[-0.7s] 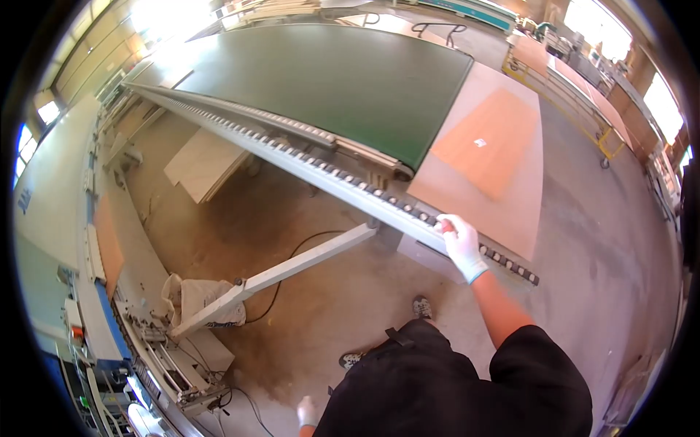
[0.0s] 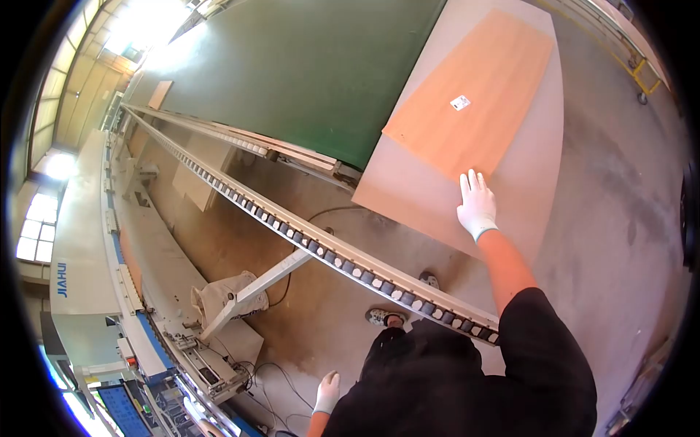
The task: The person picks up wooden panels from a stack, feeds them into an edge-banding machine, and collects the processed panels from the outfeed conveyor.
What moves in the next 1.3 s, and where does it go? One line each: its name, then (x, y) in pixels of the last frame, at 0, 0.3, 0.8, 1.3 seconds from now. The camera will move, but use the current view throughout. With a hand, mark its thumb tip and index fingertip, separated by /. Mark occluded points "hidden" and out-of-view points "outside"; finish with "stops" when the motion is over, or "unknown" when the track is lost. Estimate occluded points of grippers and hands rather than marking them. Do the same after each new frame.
orange wooden panel with white label: (470, 96) (474, 97) (506, 159) (518, 165)
left hand: (337, 372)/(335, 369) (350, 362)/(347, 358) (334, 327)/(337, 317) (406, 277)/(408, 258)
right hand: (464, 199)/(466, 172) (474, 210)/(471, 182) (521, 285)/(523, 270) (564, 272)/(559, 262)

